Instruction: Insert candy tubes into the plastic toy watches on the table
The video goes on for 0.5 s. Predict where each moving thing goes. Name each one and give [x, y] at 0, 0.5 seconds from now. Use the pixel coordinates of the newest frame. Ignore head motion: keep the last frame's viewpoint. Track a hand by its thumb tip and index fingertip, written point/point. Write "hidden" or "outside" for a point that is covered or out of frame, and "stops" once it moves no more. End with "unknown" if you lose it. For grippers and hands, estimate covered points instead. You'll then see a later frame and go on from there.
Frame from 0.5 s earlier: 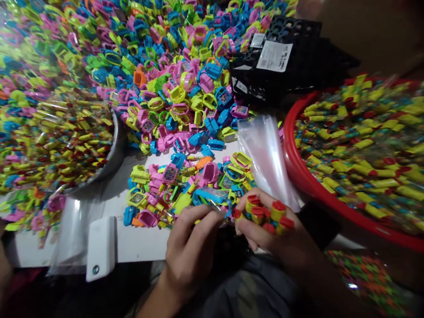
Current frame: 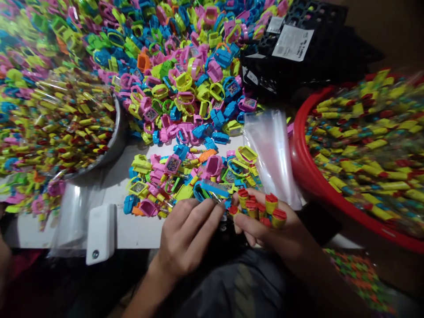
bunch of yellow candy tubes with red caps: [260, 208] [251, 208]
left hand: [207, 218]/[223, 206] [203, 216]/[215, 202]
right hand: [229, 213]/[232, 203] [217, 218]/[223, 213]

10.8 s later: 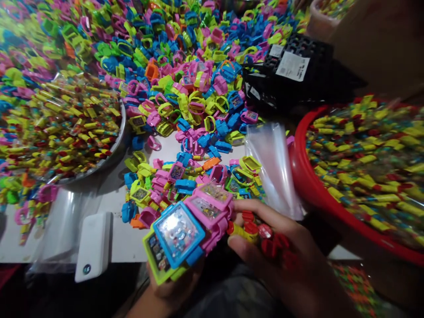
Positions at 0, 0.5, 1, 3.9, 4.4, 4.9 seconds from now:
bunch of yellow candy tubes with red caps: [260, 237] [295, 229] [304, 206] [261, 226] [283, 222] [291, 202]
stack of colorful toy watches: hidden hidden [203, 190] [195, 210] [202, 208] [208, 206]
right hand: [226, 235]/[228, 206] [262, 222]/[259, 218] [269, 192]/[269, 196] [225, 215]/[219, 201] [250, 206]/[240, 198] [264, 188]/[257, 181]

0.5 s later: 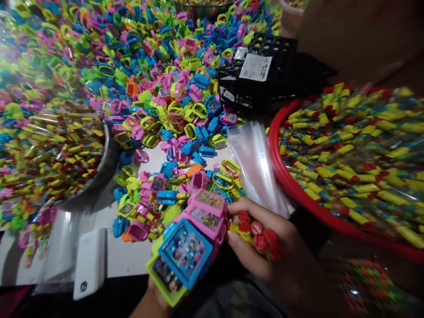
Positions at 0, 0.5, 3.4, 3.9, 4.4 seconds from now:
bunch of yellow candy tubes with red caps: [255, 236] [272, 210] [221, 236] [244, 230] [261, 205]
stack of colorful toy watches: hidden [182, 201] [171, 223] [176, 220] [182, 217]
right hand: [224, 231]/[223, 226] [239, 198]/[243, 201] [189, 228]/[190, 212] [213, 216]/[208, 208] [235, 193]/[232, 186]

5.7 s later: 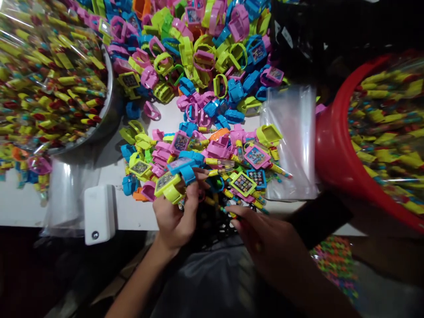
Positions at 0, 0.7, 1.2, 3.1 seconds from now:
bunch of yellow candy tubes with red caps: [248, 231] [318, 221] [310, 193] [308, 213]
stack of colorful toy watches: [178, 177] [215, 187] [225, 186] [206, 182]
left hand: [192, 186]/[204, 182] [228, 197]/[240, 196] [246, 189]/[257, 189] [223, 205]/[231, 202]
right hand: [242, 221]/[226, 214] [311, 214]/[283, 212] [283, 177]/[263, 176] [262, 199]/[246, 176]

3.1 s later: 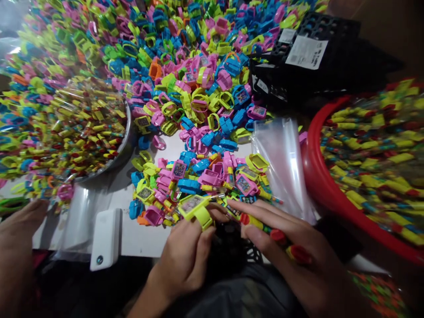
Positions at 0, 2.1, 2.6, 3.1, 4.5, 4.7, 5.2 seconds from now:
bunch of yellow candy tubes with red caps: [278, 240] hidden hidden [255, 218] [273, 221] [274, 220] [253, 221]
yellow-green toy watch: [141, 161] [145, 156] [151, 155] [160, 154] [228, 200] [228, 202] [234, 197]
left hand: [208, 231]/[219, 228] [141, 164]/[150, 163] [152, 156]/[156, 156] [162, 159]/[163, 159] [222, 222]/[238, 213] [227, 236]/[248, 222] [223, 203]/[225, 196]

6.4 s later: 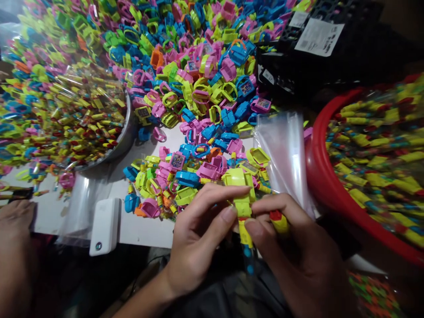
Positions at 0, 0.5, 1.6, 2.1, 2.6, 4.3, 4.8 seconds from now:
bunch of yellow candy tubes with red caps: [278, 222] [256, 207] [248, 238] [247, 246] [247, 226] hidden hidden
yellow-green toy watch: [239, 191] [232, 183] [219, 204] [221, 216] [215, 200] [213, 198] hidden
yellow candy tube with blue tip: [246, 240] [229, 224] [217, 261] [217, 278] [215, 258] hidden hidden
left hand: [236, 210]/[248, 191] [224, 199]/[230, 186] [211, 224]/[216, 215] [209, 235]/[220, 234] [208, 222]/[211, 227] [195, 212]/[200, 214] [153, 144]/[155, 149]
right hand: [245, 213]/[250, 219] [235, 200]/[234, 210] [227, 228]/[225, 248] [229, 231]/[228, 258] [216, 220]/[224, 235] unknown

